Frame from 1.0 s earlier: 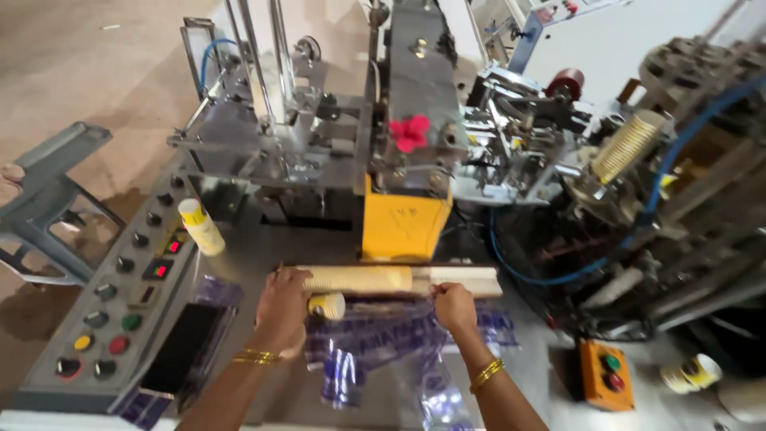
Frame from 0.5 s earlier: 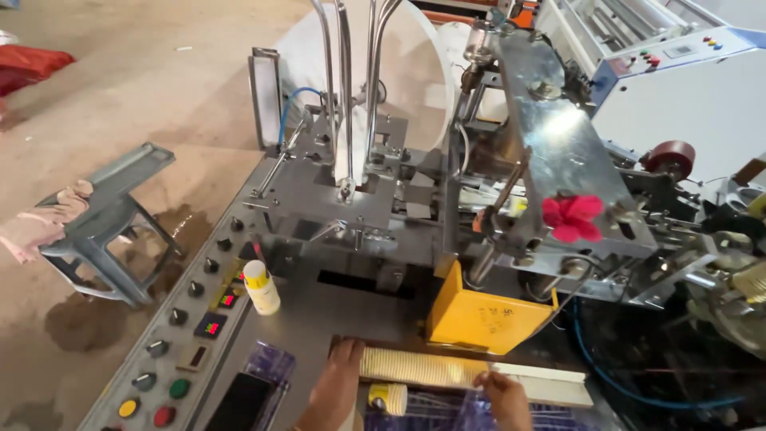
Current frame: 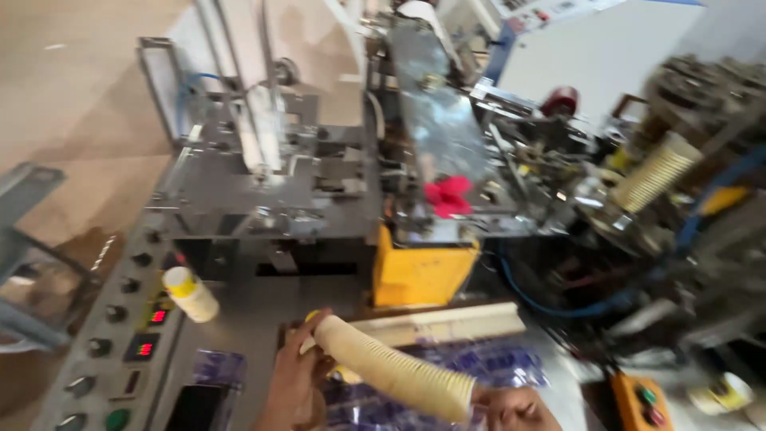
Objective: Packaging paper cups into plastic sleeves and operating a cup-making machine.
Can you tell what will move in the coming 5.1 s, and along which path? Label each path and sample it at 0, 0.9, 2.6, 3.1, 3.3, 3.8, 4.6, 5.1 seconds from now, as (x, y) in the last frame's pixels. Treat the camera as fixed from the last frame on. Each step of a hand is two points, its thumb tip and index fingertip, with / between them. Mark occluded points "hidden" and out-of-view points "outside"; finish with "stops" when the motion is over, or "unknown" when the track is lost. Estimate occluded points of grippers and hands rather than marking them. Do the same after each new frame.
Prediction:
long stack of yellow paper cups: (393, 369) outside hidden hidden hidden hidden hidden hidden
left hand: (324, 350)/(330, 318) outside outside outside outside unknown
right hand: (431, 395)/(421, 393) outside outside outside outside outside outside outside

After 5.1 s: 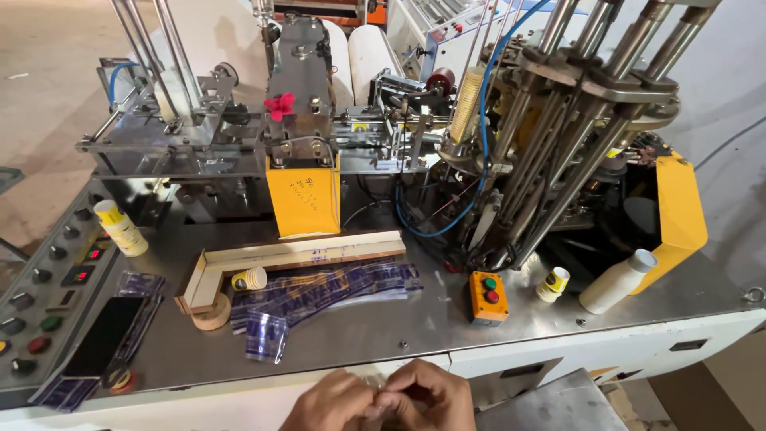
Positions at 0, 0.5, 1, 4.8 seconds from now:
clear plastic sleeve with purple print: (376, 413) (370, 410) (358, 416) hidden
left hand: (372, 410)/(373, 399) (371, 387)/(371, 377) (348, 404)/(346, 401) unknown
right hand: (379, 396)/(390, 395) (380, 401)/(389, 404) (367, 402)/(369, 384) outside

